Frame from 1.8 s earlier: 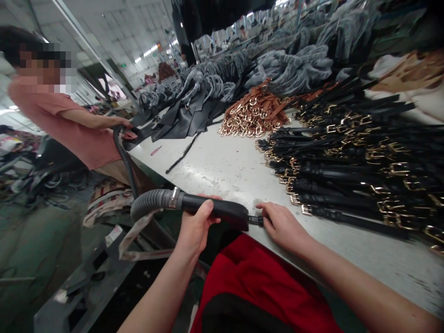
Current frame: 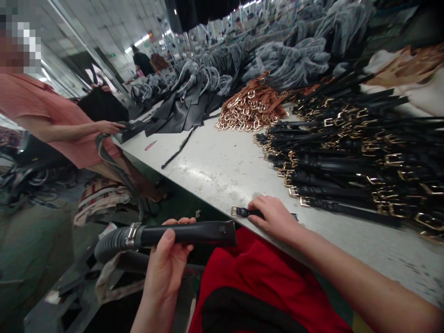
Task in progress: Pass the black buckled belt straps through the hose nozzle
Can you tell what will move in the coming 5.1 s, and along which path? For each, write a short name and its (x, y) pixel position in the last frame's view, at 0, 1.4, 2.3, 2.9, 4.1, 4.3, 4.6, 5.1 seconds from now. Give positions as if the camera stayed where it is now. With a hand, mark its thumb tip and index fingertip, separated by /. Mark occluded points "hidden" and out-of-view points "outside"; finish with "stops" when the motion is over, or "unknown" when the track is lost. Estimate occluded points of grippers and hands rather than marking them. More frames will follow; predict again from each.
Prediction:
black hose nozzle: (187, 233) (187, 242) (235, 194) (200, 202) (193, 235) (194, 236) (204, 226) (225, 213)
black buckled strap: (254, 214) (248, 212) (264, 206) (251, 213) (260, 220) (259, 220) (260, 220) (269, 216)
left hand: (173, 229)/(174, 221) (169, 235)/(171, 228) (229, 189)/(224, 185) (195, 194)/(192, 192) (177, 230)/(179, 222) (177, 231)/(179, 223) (194, 221)/(192, 215) (212, 205)/(210, 202)
right hand: (250, 217)/(249, 211) (249, 211)/(249, 215) (262, 210)/(255, 203) (261, 212)/(255, 209) (263, 222)/(260, 222) (268, 222)/(261, 218) (266, 221)/(259, 218) (266, 221)/(259, 210)

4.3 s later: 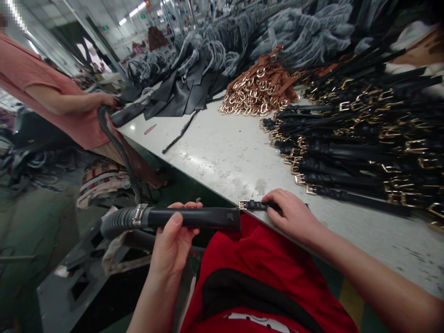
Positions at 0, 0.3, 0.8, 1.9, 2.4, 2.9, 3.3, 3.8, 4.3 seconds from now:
black hose nozzle: (196, 218) (207, 209) (228, 197) (232, 195) (202, 210) (227, 190) (219, 196) (185, 216) (178, 225)
black buckled strap: (262, 205) (262, 206) (272, 203) (269, 201) (266, 205) (272, 202) (272, 206) (272, 208) (323, 142)
left hand: (179, 212)/(180, 205) (197, 204)/(194, 198) (215, 187)/(213, 185) (238, 191)/(228, 184) (194, 206)/(190, 200) (211, 182)/(214, 181) (204, 188)/(205, 186) (171, 212)/(171, 207) (174, 218)/(169, 213)
right hand: (271, 208)/(264, 204) (270, 207)/(262, 204) (269, 207)/(262, 196) (273, 203)/(264, 189) (272, 205)/(264, 198) (272, 205)/(264, 195) (272, 206)/(265, 195) (275, 215)/(275, 211) (331, 141)/(321, 144)

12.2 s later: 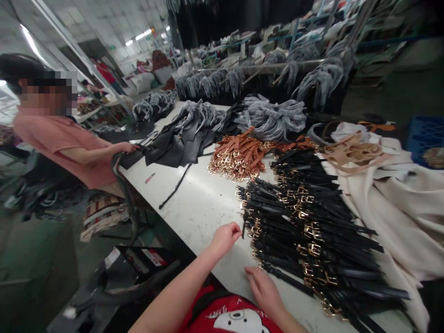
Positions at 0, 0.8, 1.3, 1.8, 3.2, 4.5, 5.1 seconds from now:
black hose nozzle: hidden hidden hidden (97, 271) (183, 232) (187, 231) (174, 250)
black buckled strap: hidden hidden hidden (199, 231) (207, 226) (209, 227) (206, 231)
left hand: (240, 234)/(239, 235) (111, 287)/(109, 286) unknown

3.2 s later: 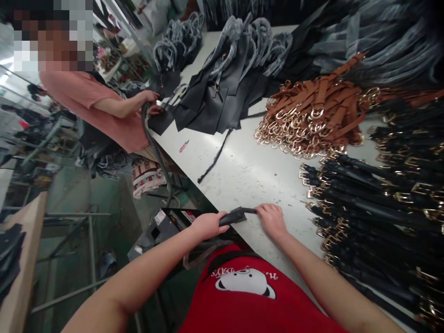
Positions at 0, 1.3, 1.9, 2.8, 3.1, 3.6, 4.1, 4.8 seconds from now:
black hose nozzle: (229, 218) (235, 219) (221, 238) (223, 250) (224, 253) (223, 255) (226, 253) (235, 228)
left hand: (234, 227)/(231, 215) (239, 227)/(235, 218) (219, 251)/(216, 237) (223, 266)/(219, 250) (224, 268)/(220, 252) (223, 271)/(220, 254) (226, 268)/(222, 250) (243, 236)/(236, 226)
right hand: (259, 212)/(256, 210) (262, 212)/(257, 207) (259, 219)/(256, 216) (252, 217)/(254, 218) (250, 219)/(252, 219) (252, 217)/(253, 217) (252, 218)/(252, 218) (258, 215)/(258, 215)

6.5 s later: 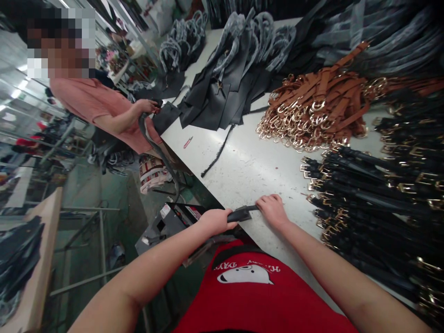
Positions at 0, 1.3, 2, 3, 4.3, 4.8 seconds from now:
black hose nozzle: (234, 216) (243, 219) (239, 213) (239, 223) (246, 239) (257, 237)
black buckled strap: (255, 207) (265, 216) (262, 217) (264, 218) (269, 227) (273, 228)
left hand: (239, 225)/(233, 216) (245, 226)/(236, 221) (240, 219)/(233, 215) (245, 230)/(236, 224) (254, 251)/(243, 241) (256, 250)/(245, 240)
right hand: (259, 205)/(258, 208) (267, 219)/(265, 217) (267, 216)/(264, 218) (269, 218)/(268, 218) (274, 230)/(271, 229) (274, 229)/(272, 230)

